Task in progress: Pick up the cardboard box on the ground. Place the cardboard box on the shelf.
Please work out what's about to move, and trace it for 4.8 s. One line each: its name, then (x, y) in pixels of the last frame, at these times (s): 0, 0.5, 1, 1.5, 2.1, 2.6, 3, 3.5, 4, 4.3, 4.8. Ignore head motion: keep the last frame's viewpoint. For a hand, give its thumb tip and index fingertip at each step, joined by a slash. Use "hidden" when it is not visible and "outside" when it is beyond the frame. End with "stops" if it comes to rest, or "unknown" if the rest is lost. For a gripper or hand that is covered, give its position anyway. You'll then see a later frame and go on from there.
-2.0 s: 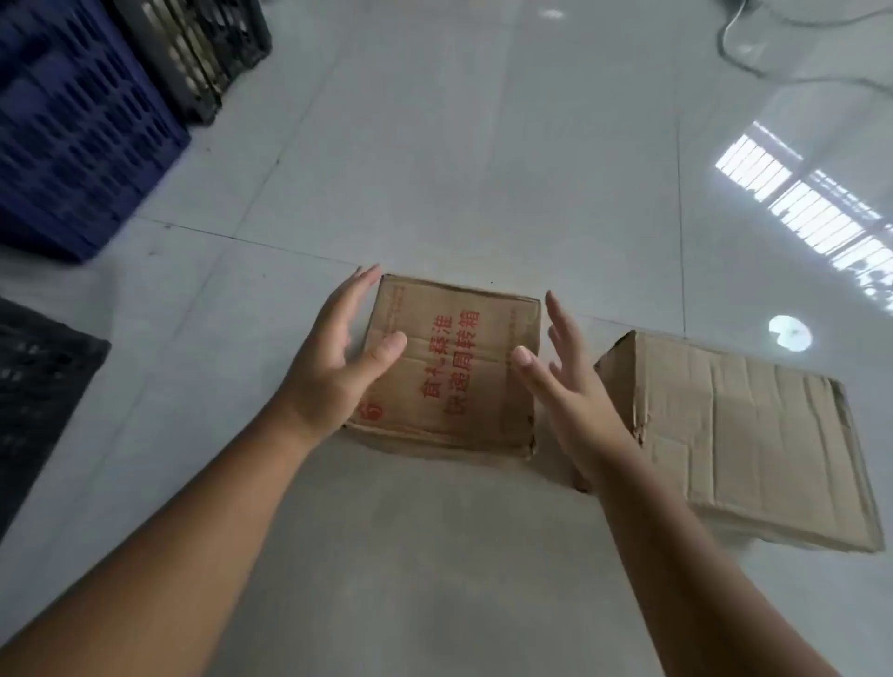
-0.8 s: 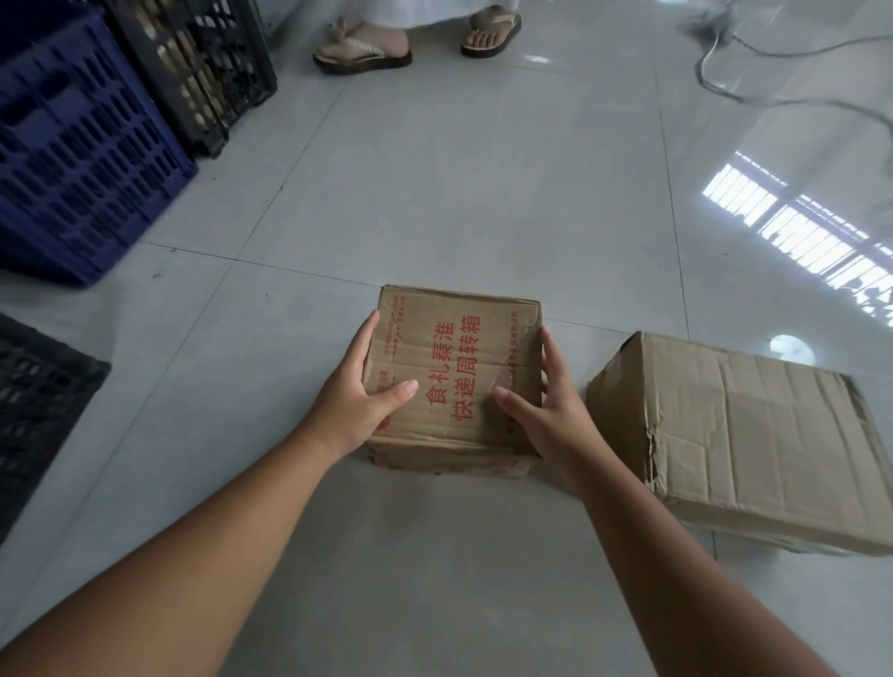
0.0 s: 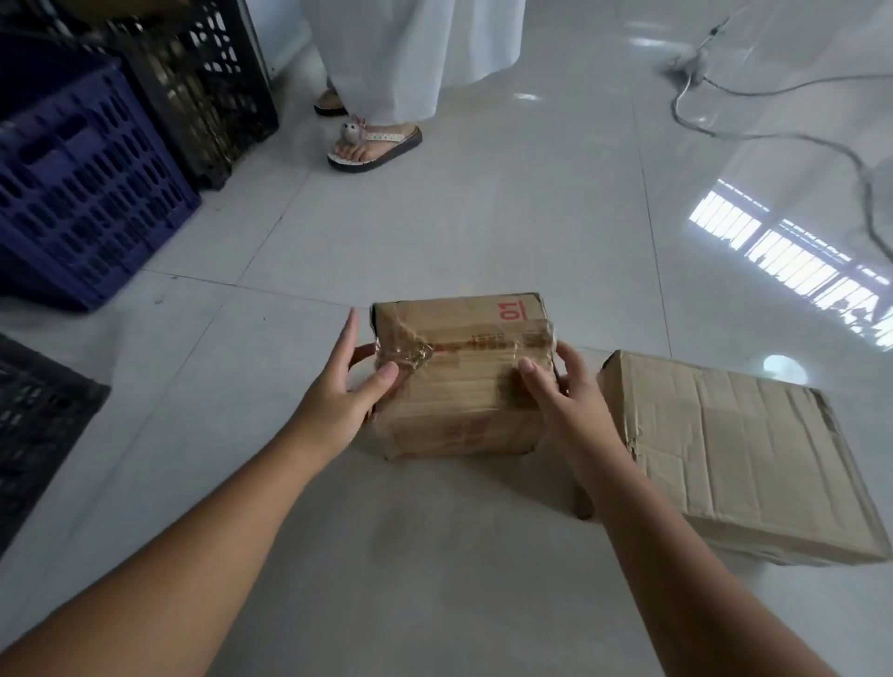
small cardboard box with red print: (460, 371) (450, 383) (446, 382) (445, 381) (445, 378) (442, 347) (471, 190) hidden hidden hidden hidden
left hand: (400, 359)/(368, 307) (399, 403)/(364, 318) (403, 439)/(367, 352) (401, 440)/(366, 355) (408, 447)/(359, 345) (403, 440)/(351, 323) (407, 357)/(294, 173) unknown
right hand: (524, 357)/(539, 333) (496, 421)/(550, 330) (486, 459)/(517, 372) (485, 458)/(523, 362) (491, 455)/(530, 358) (489, 435)/(535, 322) (575, 353)/(627, 173) unknown

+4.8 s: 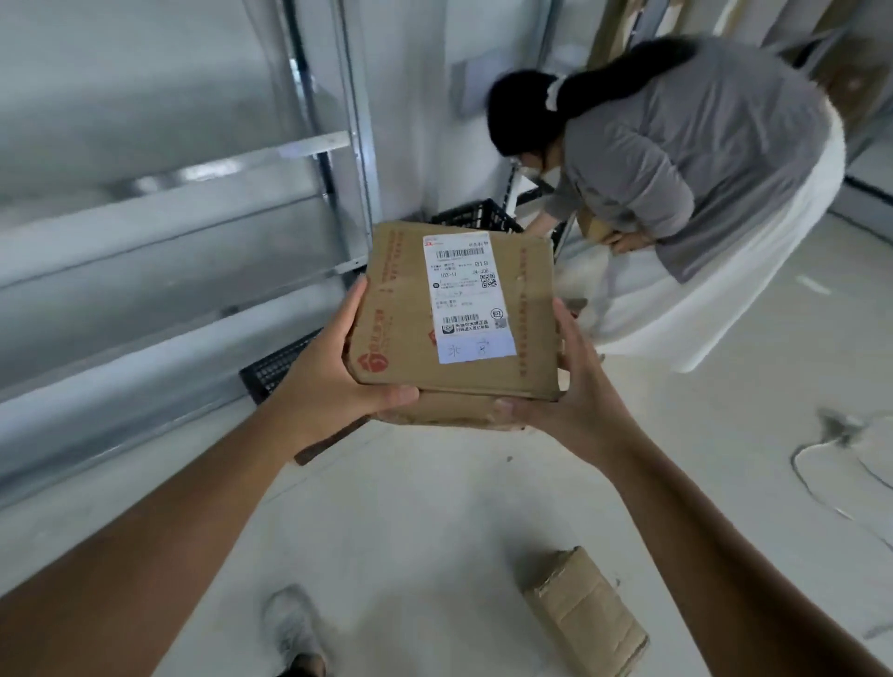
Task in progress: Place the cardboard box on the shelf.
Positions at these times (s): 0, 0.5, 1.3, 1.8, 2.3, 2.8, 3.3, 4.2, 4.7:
small cardboard box with red print: (455, 321) (48, 336) outside outside outside outside outside outside outside
left hand: (420, 400)/(366, 272) outside unknown
right hand: (493, 410)/(547, 294) (85, 448)/(162, 246) outside unknown

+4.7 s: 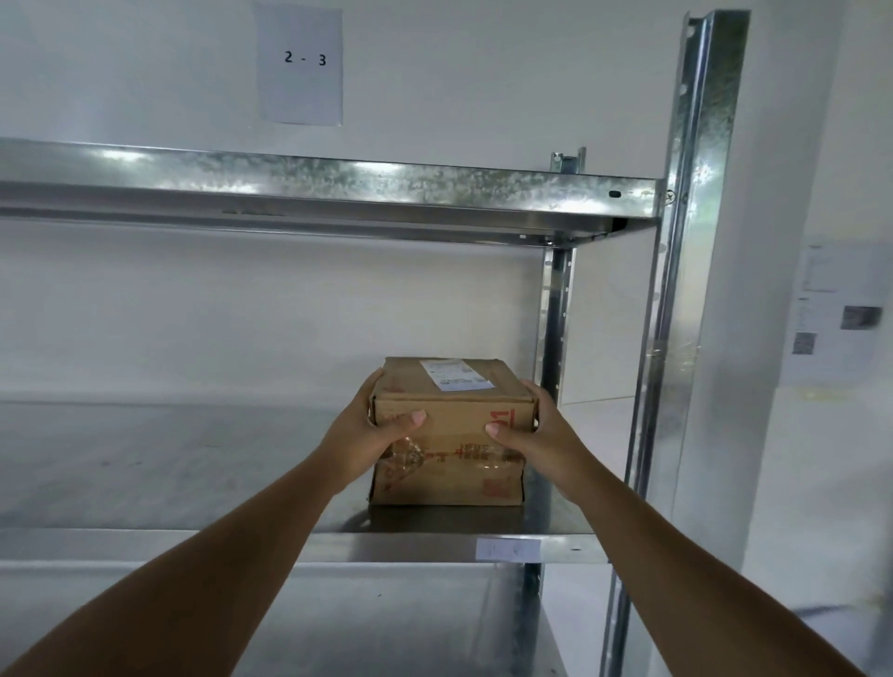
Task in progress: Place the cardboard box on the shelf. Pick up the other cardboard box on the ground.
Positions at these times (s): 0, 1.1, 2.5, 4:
left hand: (430, 417)/(407, 375) (396, 407)/(352, 328) unknown
right hand: (487, 432)/(511, 381) (469, 406)/(500, 324) unknown

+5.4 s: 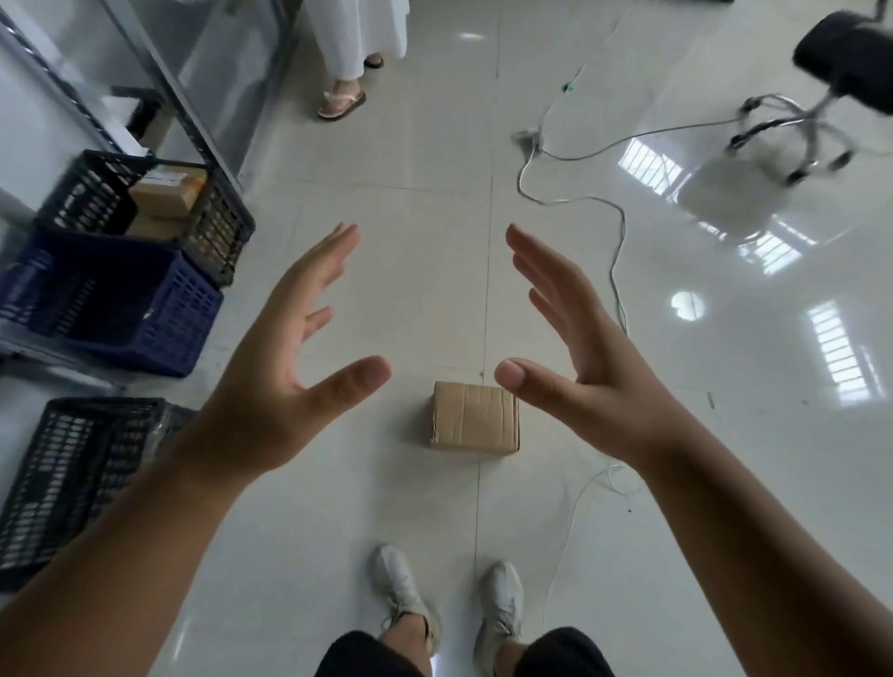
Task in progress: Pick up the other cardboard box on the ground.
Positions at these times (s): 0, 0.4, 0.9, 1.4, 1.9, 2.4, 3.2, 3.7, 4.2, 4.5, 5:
left hand: (388, 356)/(356, 234) (480, 371)/(444, 303) (486, 390)/(465, 356) (461, 414)/(445, 384) (456, 430)/(434, 394) (457, 434)/(433, 395) (456, 439)/(434, 396) (458, 442)/(435, 399) (451, 422)/(435, 392) (448, 411)/(446, 409) (451, 427)/(437, 399)
right hand: (499, 362)/(514, 238) (546, 369)/(558, 299) (529, 403)/(538, 368) (504, 424)/(518, 398) (499, 433)/(516, 401) (500, 435)/(515, 403) (499, 437)/(514, 401) (501, 439)/(518, 403) (506, 432)/(520, 413) (504, 436)/(520, 414) (507, 434)/(518, 405)

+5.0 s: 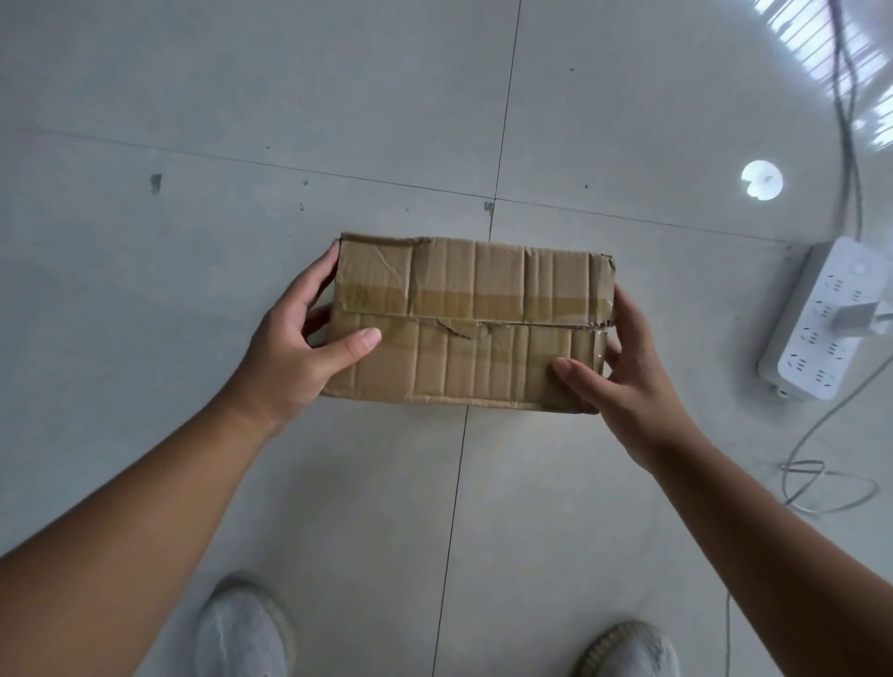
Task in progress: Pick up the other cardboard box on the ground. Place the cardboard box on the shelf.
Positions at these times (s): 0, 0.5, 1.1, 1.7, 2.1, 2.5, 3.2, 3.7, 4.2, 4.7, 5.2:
larger plain creased cardboard box: (470, 324) (473, 339) (463, 346) (469, 342) (464, 347) (486, 271) hidden hidden hidden hidden hidden
left hand: (377, 336)/(345, 243) (346, 373)/(316, 269) (357, 423)/(340, 313) (393, 436)/(347, 305) (388, 452)/(329, 299) (343, 482)/(205, 178) unknown
right hand: (559, 366)/(601, 280) (552, 410)/(635, 296) (539, 459)/(586, 343) (524, 436)/(591, 326) (537, 454)/(599, 327) (647, 451)/(720, 227) unknown

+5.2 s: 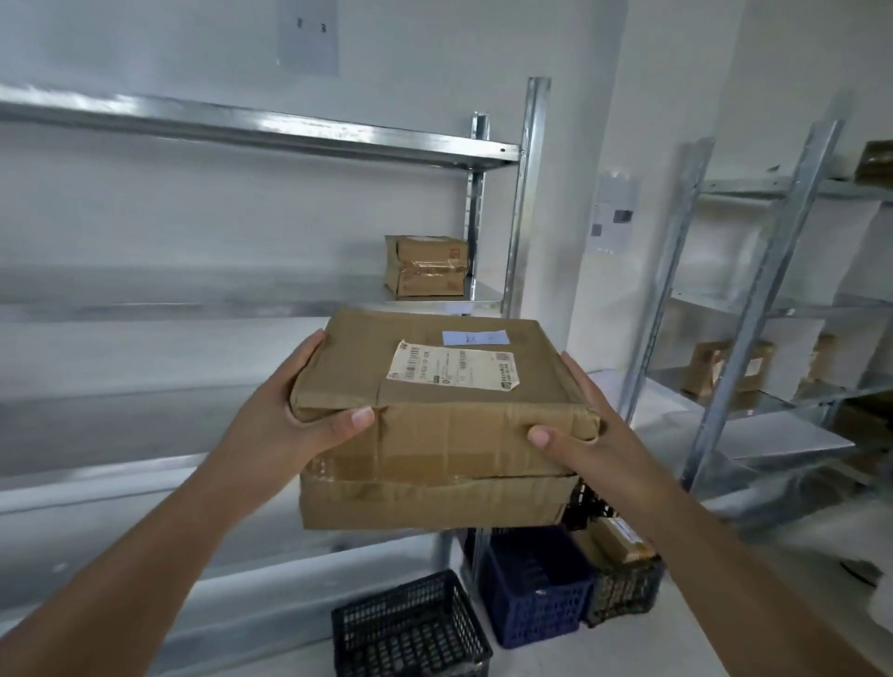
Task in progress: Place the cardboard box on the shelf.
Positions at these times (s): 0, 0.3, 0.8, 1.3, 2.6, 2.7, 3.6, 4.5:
larger plain creased cardboard box: (441, 419) (396, 379) (428, 355) (499, 354) (433, 354) (436, 353) (427, 369) (425, 372)
left hand: (378, 426)/(351, 334) (329, 379)/(309, 303) (372, 357)/(347, 285) (467, 355)/(438, 293) (409, 355)/(392, 326) (412, 355)/(394, 326) (408, 377)/(402, 352) (413, 383)/(406, 359)
right hand: (522, 434)/(561, 348) (476, 387)/(508, 311) (490, 360)/(514, 290) (546, 357)/(560, 297) (466, 361)/(470, 328) (467, 361)/(470, 329) (452, 381)/(451, 355) (445, 385)/(448, 362)

